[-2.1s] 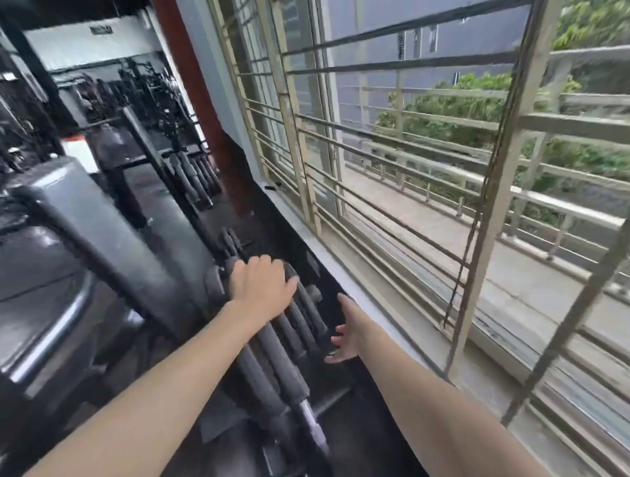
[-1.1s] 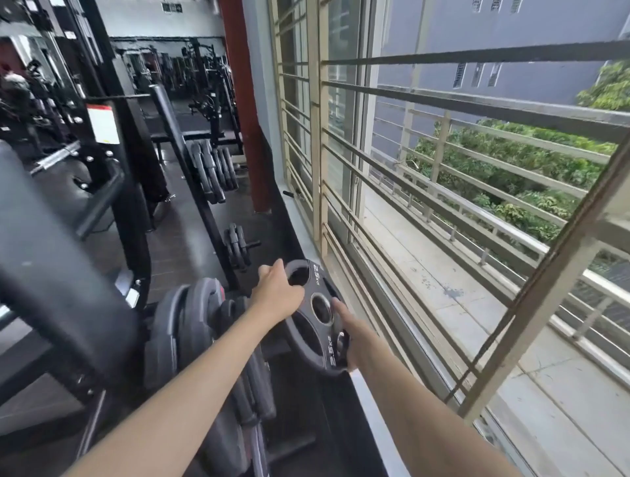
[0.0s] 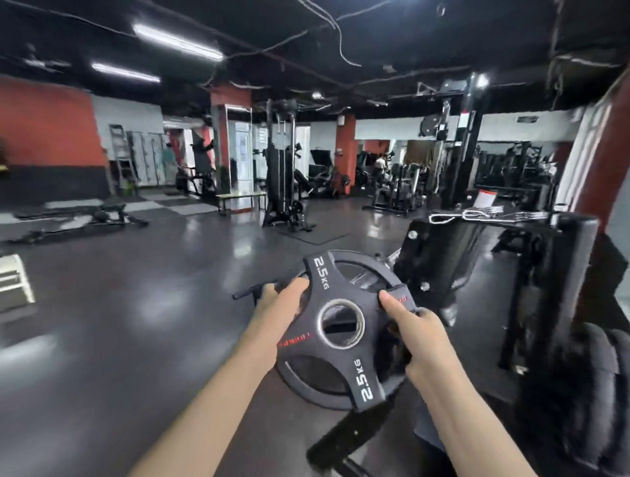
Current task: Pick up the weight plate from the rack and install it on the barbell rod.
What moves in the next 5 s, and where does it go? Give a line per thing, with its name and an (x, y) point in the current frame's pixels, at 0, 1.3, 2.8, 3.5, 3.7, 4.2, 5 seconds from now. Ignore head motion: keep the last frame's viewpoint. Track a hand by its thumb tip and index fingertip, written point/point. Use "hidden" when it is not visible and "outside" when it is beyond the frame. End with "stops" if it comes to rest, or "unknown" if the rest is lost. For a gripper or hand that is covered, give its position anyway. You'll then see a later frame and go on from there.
black 2.5 kg weight plate: (341, 327) (272, 350) (369, 270) (373, 275) stops
left hand: (310, 277)/(300, 290) (241, 290)/(275, 314) (346, 236)/(358, 263) (541, 283)/(540, 272) outside outside outside
right hand: (376, 297)/(378, 311) (289, 317)/(309, 320) (381, 251)/(397, 249) outside outside outside/(628, 443) outside

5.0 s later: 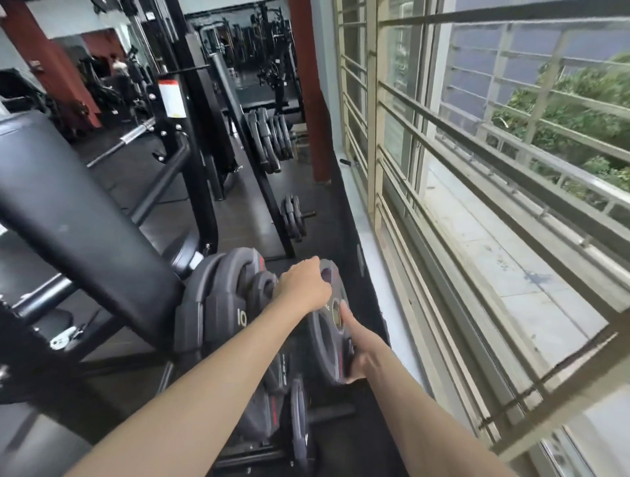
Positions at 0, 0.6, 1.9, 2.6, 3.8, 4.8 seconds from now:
black 2.5 kg weight plate: (332, 320) (274, 289) hidden hidden outside hidden
left hand: (317, 280)/(315, 270) (227, 252)/(216, 243) unknown
right hand: (327, 297)/(330, 346) (291, 258)/(295, 289) unknown

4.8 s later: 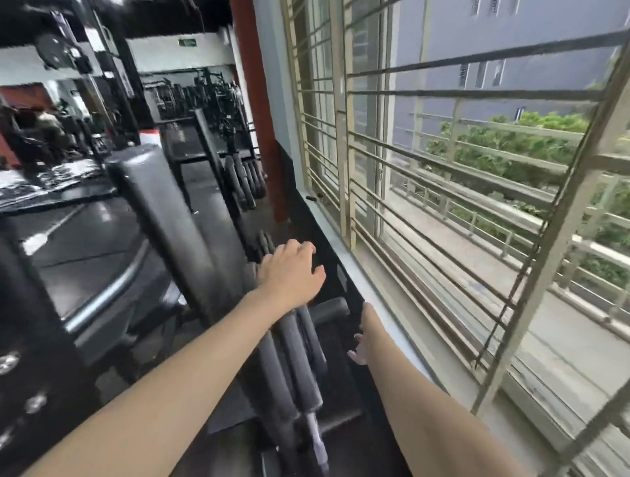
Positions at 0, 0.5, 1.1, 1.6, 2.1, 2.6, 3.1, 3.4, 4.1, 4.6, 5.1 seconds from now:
black 2.5 kg weight plate: (312, 339) (313, 342) (365, 303) (314, 273) hidden hidden hidden hidden outside outside outside
left hand: (321, 260)/(311, 246) (324, 286)/(302, 279) (344, 275)/(334, 263) (271, 241)/(260, 224) unknown
right hand: (359, 301)/(357, 323) (343, 297)/(326, 345) (369, 278)/(362, 313) (329, 236)/(318, 256) unknown

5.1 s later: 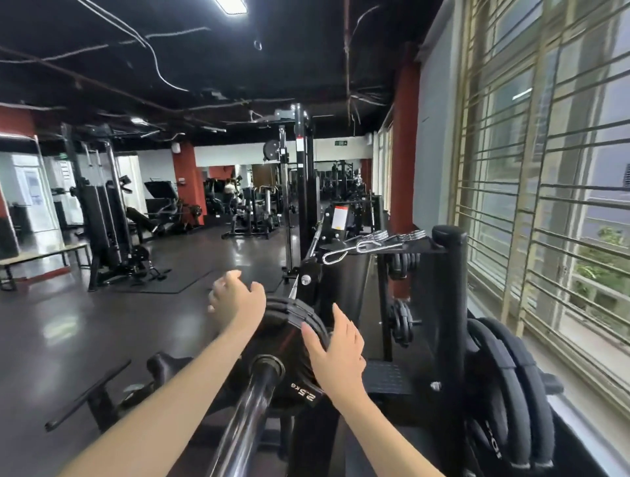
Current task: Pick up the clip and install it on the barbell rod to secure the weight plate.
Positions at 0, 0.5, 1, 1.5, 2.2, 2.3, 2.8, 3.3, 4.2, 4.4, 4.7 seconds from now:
chrome spring clip: (354, 247) (362, 240) (329, 245) (265, 238) outside outside outside outside outside outside outside
left hand: (252, 286)/(238, 278) (389, 225)/(368, 228) (359, 216)/(345, 223) (253, 215)/(262, 218) outside outside outside outside outside outside outside
right hand: (305, 322)/(335, 303) (422, 289)/(418, 286) (426, 284)/(417, 280) (345, 294)/(335, 294) outside outside unknown

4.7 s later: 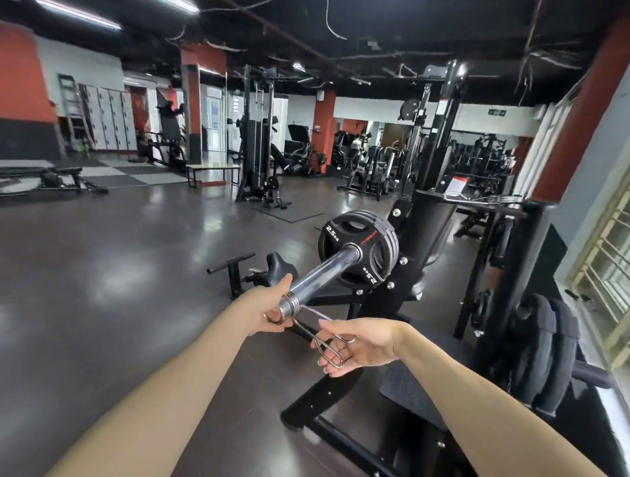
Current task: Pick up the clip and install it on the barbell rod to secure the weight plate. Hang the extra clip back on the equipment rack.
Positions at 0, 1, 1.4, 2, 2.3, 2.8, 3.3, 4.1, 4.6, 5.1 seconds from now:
chrome spring clip: (309, 325) (313, 324) (318, 320) (362, 276) (369, 267) (370, 268) (370, 270) stops
chrome spring clip: (492, 200) (492, 200) (492, 200) (492, 200) (492, 200) (492, 200) (492, 200) (492, 200) (488, 201) (462, 181)
left hand: (295, 275)/(291, 300) (296, 280)/(294, 317) (303, 281)/(300, 312) (351, 248)/(346, 273) (363, 238)/(359, 260) (357, 245)/(356, 265) (358, 242)/(356, 263) (413, 204)/(402, 206) (464, 199)/(461, 190) (420, 181)/(431, 171)
right hand: (314, 325)/(314, 349) (336, 313)/(344, 371) (345, 326)/(334, 358) (390, 275)/(380, 291) (398, 269)/(385, 279) (396, 266)/(385, 282) (393, 271)/(381, 291) (439, 248)/(434, 253) (473, 246)/(464, 248) (439, 224)/(434, 224)

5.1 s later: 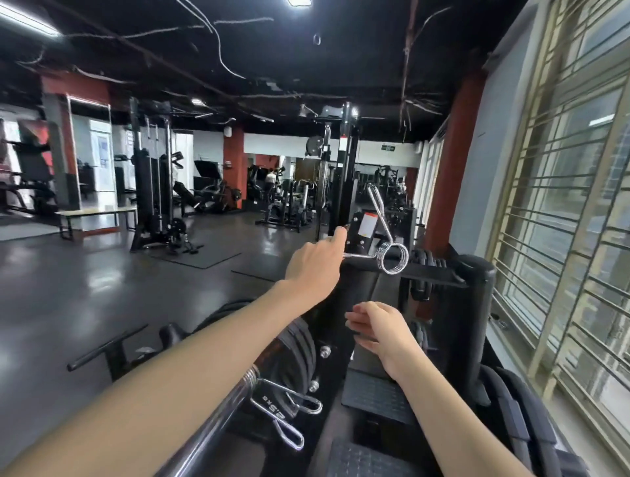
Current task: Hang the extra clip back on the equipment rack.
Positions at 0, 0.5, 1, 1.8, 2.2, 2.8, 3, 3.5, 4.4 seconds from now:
chrome spring clip: (381, 246) (103, 258) outside outside outside (65, 217) (92, 209) (160, 208) (257, 215)
left hand: (326, 251)/(339, 235) (69, 294)/(79, 307) outside outside outside (62, 223)/(66, 224) (88, 213)/(94, 213) (160, 206)/(161, 208) (254, 211)/(255, 214)
right hand: (361, 311)/(354, 311) (117, 219)/(119, 228) outside outside outside (71, 218)/(65, 221) (94, 213)/(91, 216) (158, 212)/(156, 213) (252, 218)/(250, 218)

